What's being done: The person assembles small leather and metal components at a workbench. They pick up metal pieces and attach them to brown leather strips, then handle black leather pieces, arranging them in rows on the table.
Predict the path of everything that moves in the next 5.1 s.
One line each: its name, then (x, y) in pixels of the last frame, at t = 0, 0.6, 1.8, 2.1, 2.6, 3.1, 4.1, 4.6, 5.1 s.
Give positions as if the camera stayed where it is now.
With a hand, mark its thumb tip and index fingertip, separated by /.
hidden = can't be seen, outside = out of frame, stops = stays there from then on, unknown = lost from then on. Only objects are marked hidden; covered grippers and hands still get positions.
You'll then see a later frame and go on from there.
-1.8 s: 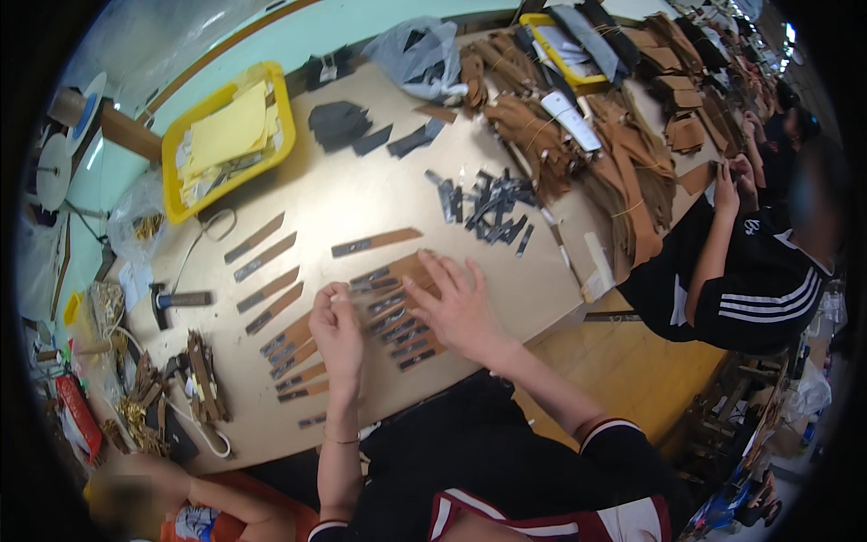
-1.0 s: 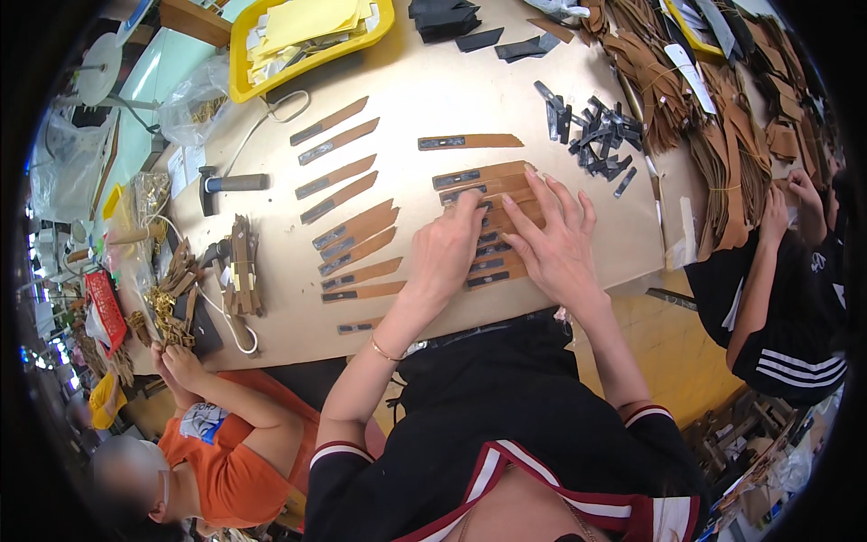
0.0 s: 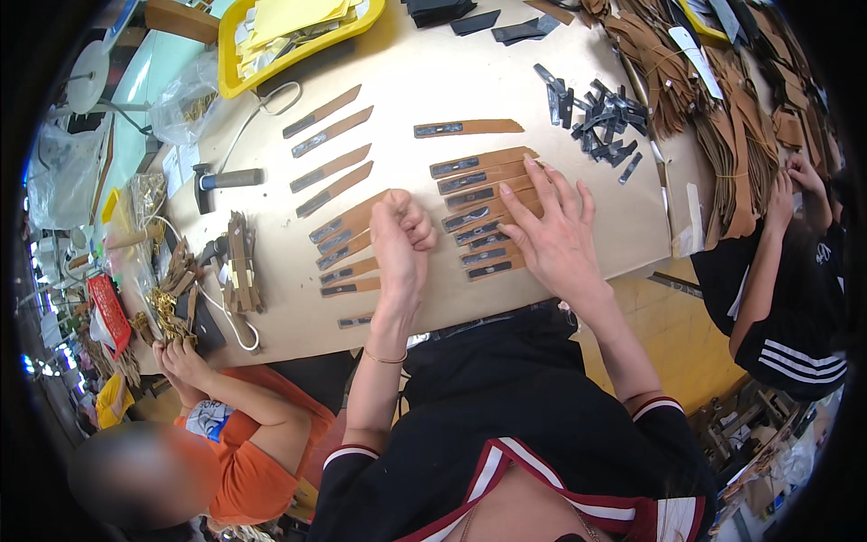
brown leather strip with black tab: hidden hidden (503, 220) (497, 215) (458, 80) (455, 97) (448, 99) (457, 91) (457, 91)
bunch of clear backing film scraps: hidden hidden (344, 268) (363, 258) hidden hidden hidden hidden hidden
left hand: (391, 190)/(406, 210) (474, 236)/(477, 206) (324, 243)/(339, 260) (345, 223)/(353, 252) (428, 113)/(423, 104) (434, 124)/(446, 96) (327, 100)/(339, 134) (391, 177)/(392, 169) (491, 245)/(498, 219)
right hand: (511, 229)/(505, 189) (509, 241)/(502, 200) (515, 237)/(506, 220) (514, 211)/(509, 201) (481, 109)/(471, 81) (476, 124)/(464, 97) (454, 122)/(449, 103) (505, 127)/(502, 100) (527, 245)/(519, 217)

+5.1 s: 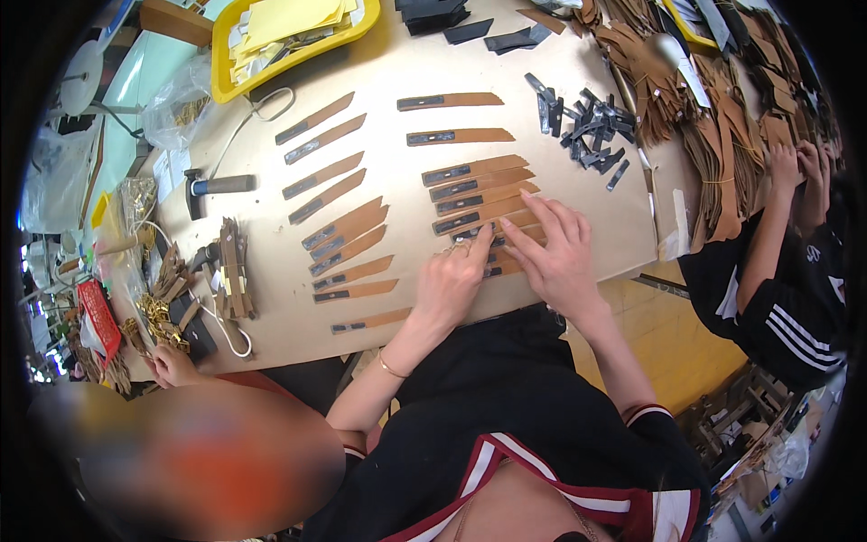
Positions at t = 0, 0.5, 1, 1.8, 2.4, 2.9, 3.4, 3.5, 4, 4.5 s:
bunch of clear backing film scraps: hidden hidden hidden (382, 276) (394, 270) (404, 264) (415, 259) (382, 287) hidden hidden
left hand: (480, 251)/(487, 226) (483, 252)/(489, 223) (482, 246)/(485, 224) (364, 241)/(381, 265) (485, 253)/(488, 237) (486, 263)/(496, 233) (413, 249)/(419, 254) (389, 255)/(394, 276) (477, 266)/(480, 250) (475, 278)/(486, 246)
right hand: (515, 251)/(508, 224) (511, 252)/(503, 225) (512, 254)/(502, 225) (511, 257)/(501, 225) (521, 269)/(515, 231) (516, 273)/(512, 234) (515, 271)/(513, 233) (515, 270)/(514, 232) (516, 266)/(515, 229) (511, 279)/(506, 250)

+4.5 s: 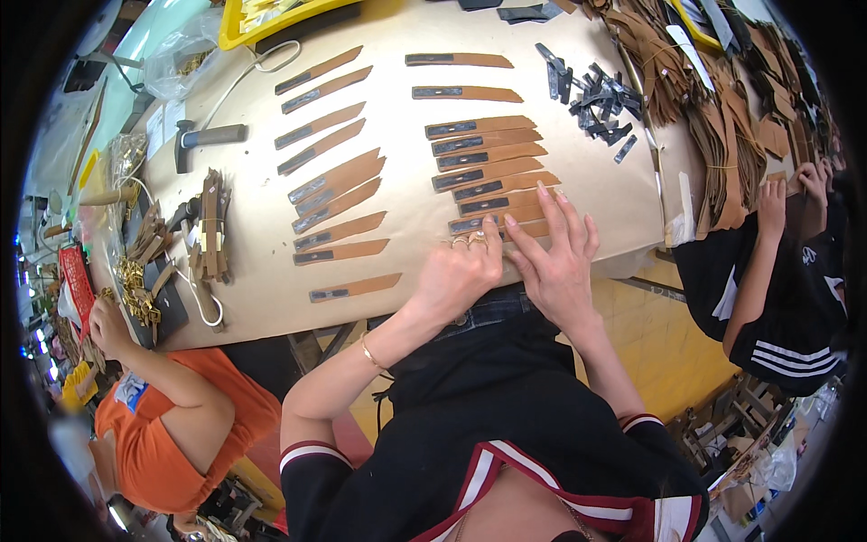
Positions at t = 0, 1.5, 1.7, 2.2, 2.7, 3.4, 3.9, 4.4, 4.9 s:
bunch of clear backing film scraps: hidden hidden hidden hidden hidden hidden (457, 270) (376, 298) (598, 311)
clear plastic waste bag: hidden (624, 268) (624, 268) (624, 268) (624, 268) (624, 268) (624, 268) (624, 268) (607, 248)
left hand: (473, 252)/(487, 216) (483, 234)/(484, 215) (488, 230)/(488, 212) (399, 232)/(398, 267) (477, 258)/(495, 227) (481, 261)/(496, 225) (459, 245)/(457, 227) (393, 259)/(392, 250) (607, 319)/(603, 319)
right hand: (511, 254)/(509, 221) (512, 254)/(508, 219) (513, 254)/(509, 219) (515, 254)/(508, 220) (514, 255)/(508, 221) (515, 254)/(507, 219) (509, 255)/(505, 218) (508, 256)/(512, 215) (617, 257)/(617, 256)

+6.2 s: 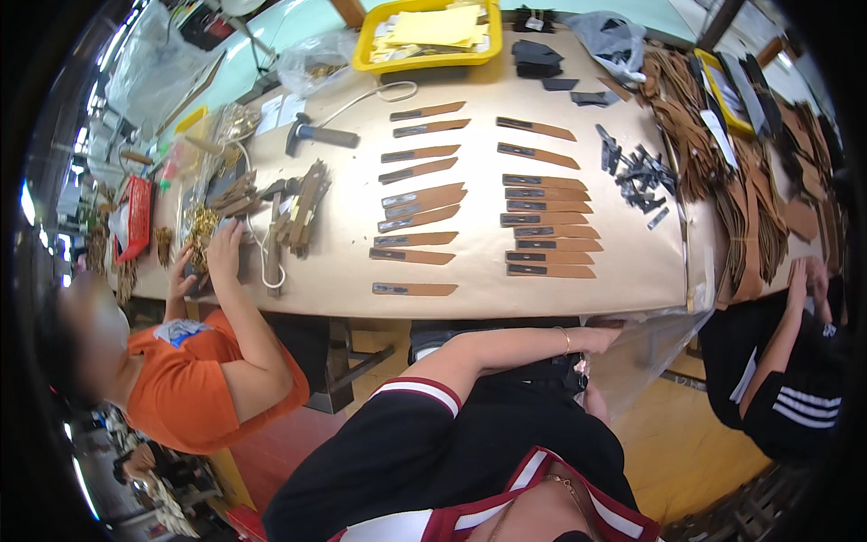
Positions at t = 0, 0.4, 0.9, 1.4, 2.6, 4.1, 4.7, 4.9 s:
clear plastic waste bag: (648, 352) (661, 323) hidden hidden hidden hidden hidden hidden
left hand: (614, 346)/(619, 335) (656, 360)/(670, 352) (414, 146)/(415, 140) (427, 159)/(430, 143) (377, 143)/(365, 160) (415, 216)/(418, 202) (420, 223)/(422, 203) (413, 206)/(413, 201)
right hand: (580, 373)/(566, 367) (671, 347)/(668, 360) (470, 156)/(468, 132) (442, 166)/(448, 135) (442, 167)/(447, 136) (437, 241)/(434, 207) stops

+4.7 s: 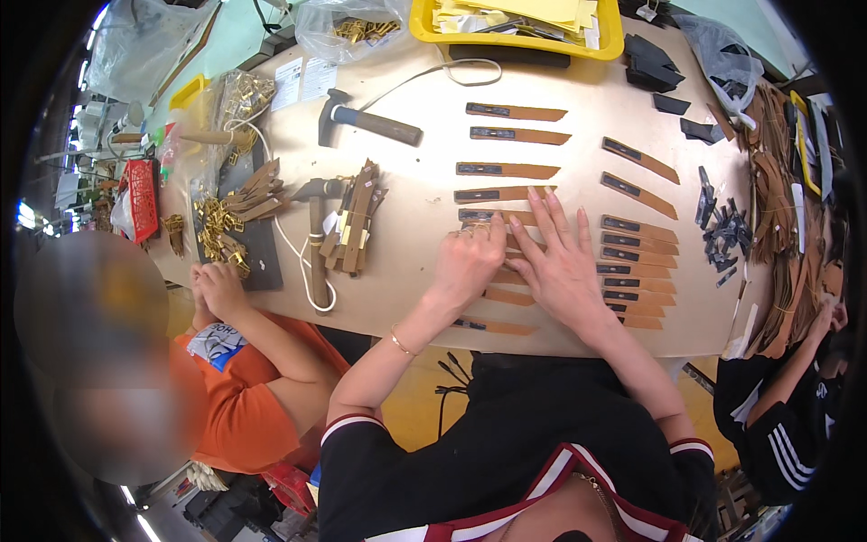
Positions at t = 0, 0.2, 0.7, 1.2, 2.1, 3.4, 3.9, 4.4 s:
left hand: (493, 237)/(496, 214) (487, 221)/(487, 214) (396, 220)/(394, 247) (487, 252)/(496, 232) (488, 249)/(489, 226) (490, 250)/(498, 232) (378, 229)/(387, 248) (465, 249)/(458, 256)
right hand: (512, 263)/(514, 221) (512, 261)/(513, 219) (516, 258)/(513, 220) (523, 270)/(516, 240) (524, 271)/(515, 236) (524, 271)/(517, 235) stops

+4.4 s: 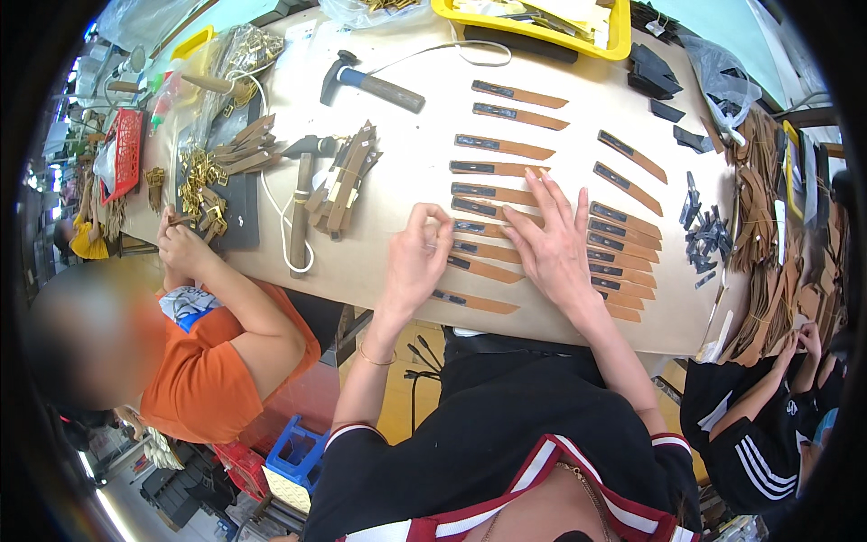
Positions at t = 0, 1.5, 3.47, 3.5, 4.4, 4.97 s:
left hand: (453, 221)/(445, 227) (471, 248)/(477, 226) (449, 256)/(450, 237) (449, 256)/(449, 236) (460, 271)/(470, 245) (466, 268)/(472, 248)
right hand: (508, 234)/(507, 209) (497, 268)/(494, 234) (485, 261)/(482, 223) (483, 261)/(480, 222) (489, 282)/(484, 247) (492, 286)/(491, 249)

